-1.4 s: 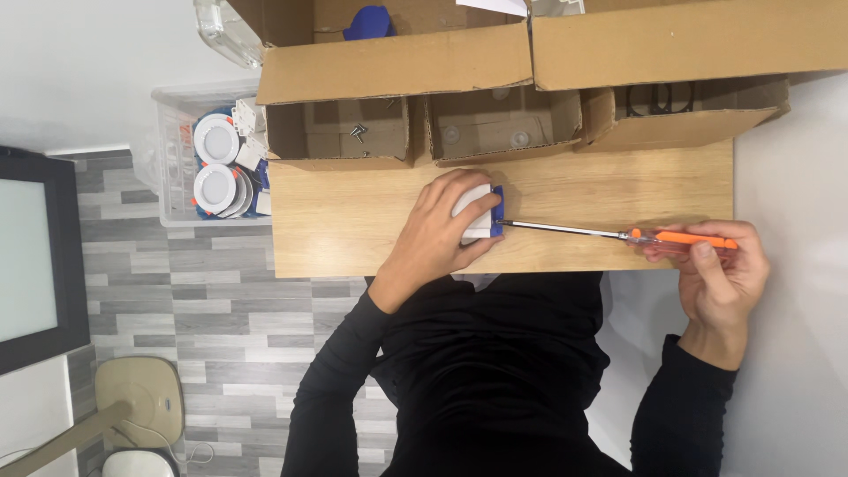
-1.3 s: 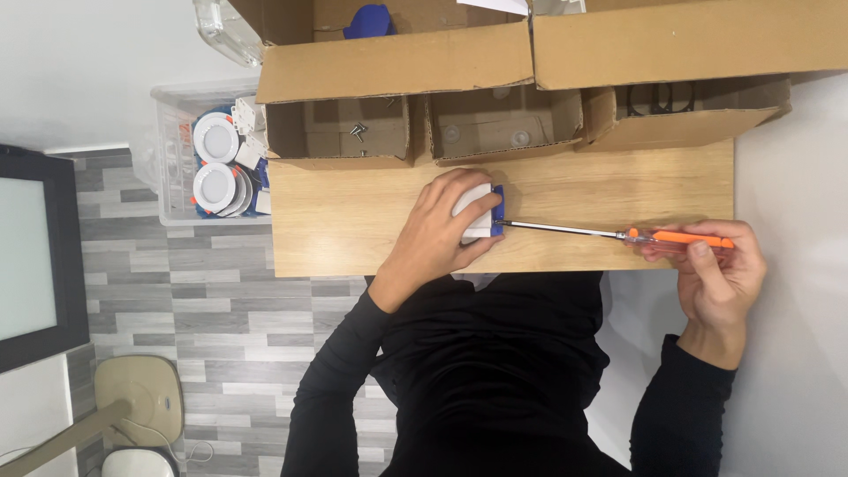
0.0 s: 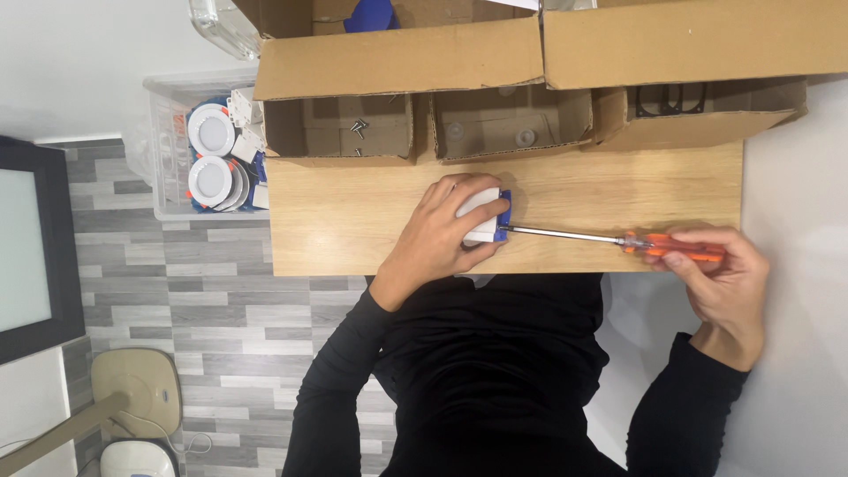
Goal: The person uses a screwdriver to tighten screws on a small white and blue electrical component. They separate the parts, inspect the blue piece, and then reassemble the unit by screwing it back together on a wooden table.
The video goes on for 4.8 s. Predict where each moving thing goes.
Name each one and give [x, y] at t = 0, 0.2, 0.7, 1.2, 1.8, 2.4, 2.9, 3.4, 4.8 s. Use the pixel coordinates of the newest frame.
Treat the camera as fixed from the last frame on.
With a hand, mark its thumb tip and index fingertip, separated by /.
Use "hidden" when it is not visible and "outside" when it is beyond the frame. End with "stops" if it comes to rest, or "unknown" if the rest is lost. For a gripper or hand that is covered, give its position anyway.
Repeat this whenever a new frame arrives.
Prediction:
right hand: [669, 257]/[680, 238] [660, 261]/[677, 245] [672, 262]/[695, 241] [670, 243]/[674, 231] [680, 241]/[673, 239] [684, 239]/[669, 241] [669, 262]/[690, 248] [671, 258]/[679, 245] [656, 263]/[685, 242]

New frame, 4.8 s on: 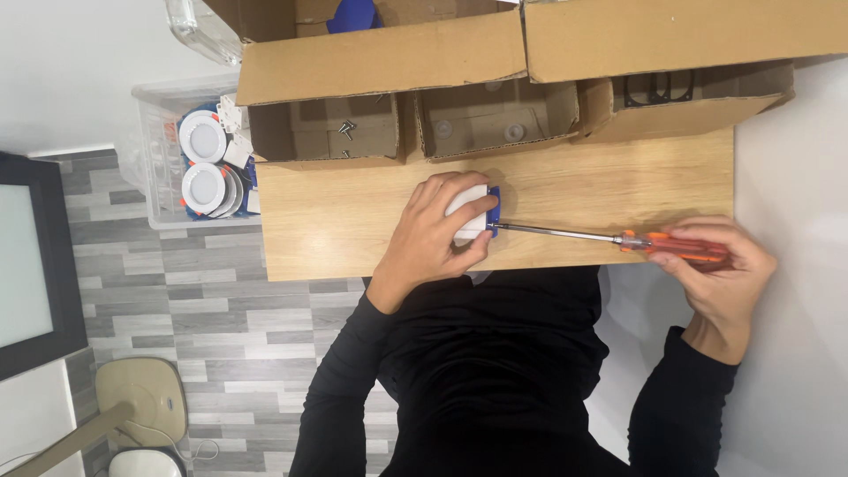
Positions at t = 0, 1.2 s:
right hand: [648, 254]/[677, 232] [663, 243]/[668, 234]

